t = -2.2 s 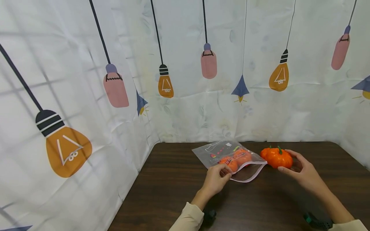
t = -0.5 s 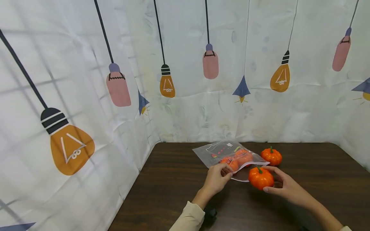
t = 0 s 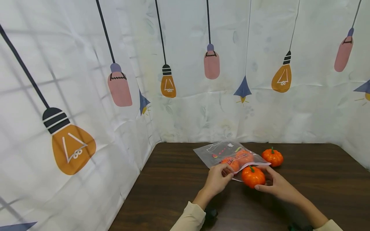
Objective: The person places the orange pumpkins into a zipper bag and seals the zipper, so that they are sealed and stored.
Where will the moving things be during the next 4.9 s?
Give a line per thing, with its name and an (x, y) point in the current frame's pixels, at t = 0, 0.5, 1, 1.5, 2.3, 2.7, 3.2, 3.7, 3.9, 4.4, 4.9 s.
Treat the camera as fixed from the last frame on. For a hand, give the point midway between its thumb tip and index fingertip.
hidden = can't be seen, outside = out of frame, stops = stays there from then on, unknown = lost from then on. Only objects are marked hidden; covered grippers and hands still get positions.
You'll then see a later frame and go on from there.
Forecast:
small orange pumpkin: (253, 177) (250, 178) (246, 176) (242, 174) (237, 170) (234, 167) (231, 166) stops
right hand: (252, 177) (249, 179) (245, 177) (241, 177) (239, 176) (236, 175) (233, 173) (241, 178) (245, 178) (252, 156) (261, 147)

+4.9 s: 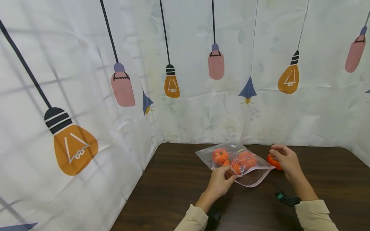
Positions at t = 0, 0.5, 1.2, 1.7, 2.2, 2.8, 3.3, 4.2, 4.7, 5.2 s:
small orange pumpkin: (276, 161) (276, 161) (276, 161) (278, 161) (279, 160) (281, 160) (282, 159) (284, 154) (282, 157) (282, 163)
right hand: (266, 149) (277, 152) (285, 155) (281, 159) (278, 160) (280, 160) (282, 160) (284, 154) (283, 158) (282, 163)

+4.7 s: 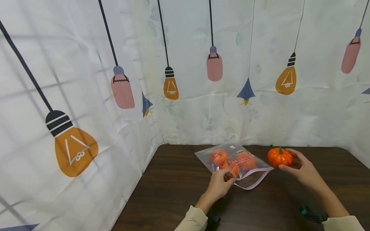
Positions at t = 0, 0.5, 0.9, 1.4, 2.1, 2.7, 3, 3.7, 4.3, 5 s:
small orange pumpkin: (280, 157) (280, 163) (276, 169) (273, 175) (264, 184) (260, 185) (258, 183) (257, 178) (255, 175) (251, 169)
right hand: (281, 158) (280, 163) (276, 169) (273, 176) (263, 184) (258, 185) (256, 184) (256, 180) (256, 179) (252, 177)

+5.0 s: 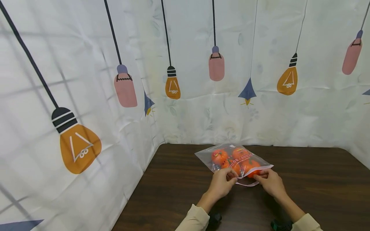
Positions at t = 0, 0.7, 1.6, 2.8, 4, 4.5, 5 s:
small orange pumpkin: (251, 169) (247, 165) (244, 162) (244, 157) stops
left hand: (234, 180) (234, 180) (234, 181) (245, 192) (231, 185) (229, 179) (237, 182)
right hand: (253, 177) (249, 176) (249, 171) (257, 163) (244, 186) (243, 181) (242, 181)

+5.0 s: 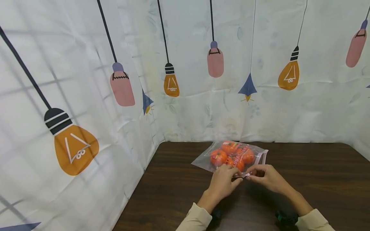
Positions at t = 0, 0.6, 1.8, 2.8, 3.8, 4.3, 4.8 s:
right hand: (244, 179) (243, 177) (243, 178) (250, 177) (250, 174) (250, 172) (252, 171)

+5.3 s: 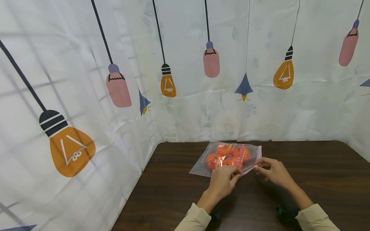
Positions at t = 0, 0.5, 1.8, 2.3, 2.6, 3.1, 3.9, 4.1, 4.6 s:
clear plastic zipper bag: (228, 158) (230, 158) (237, 159) (240, 160) (241, 160) (243, 160) stops
small orange pumpkin: (242, 154) (244, 154) (254, 159) (257, 160) (258, 160) (261, 161) stops
right hand: (251, 169) (254, 168) (266, 167) (271, 167) (273, 166) (277, 166) (282, 166) stops

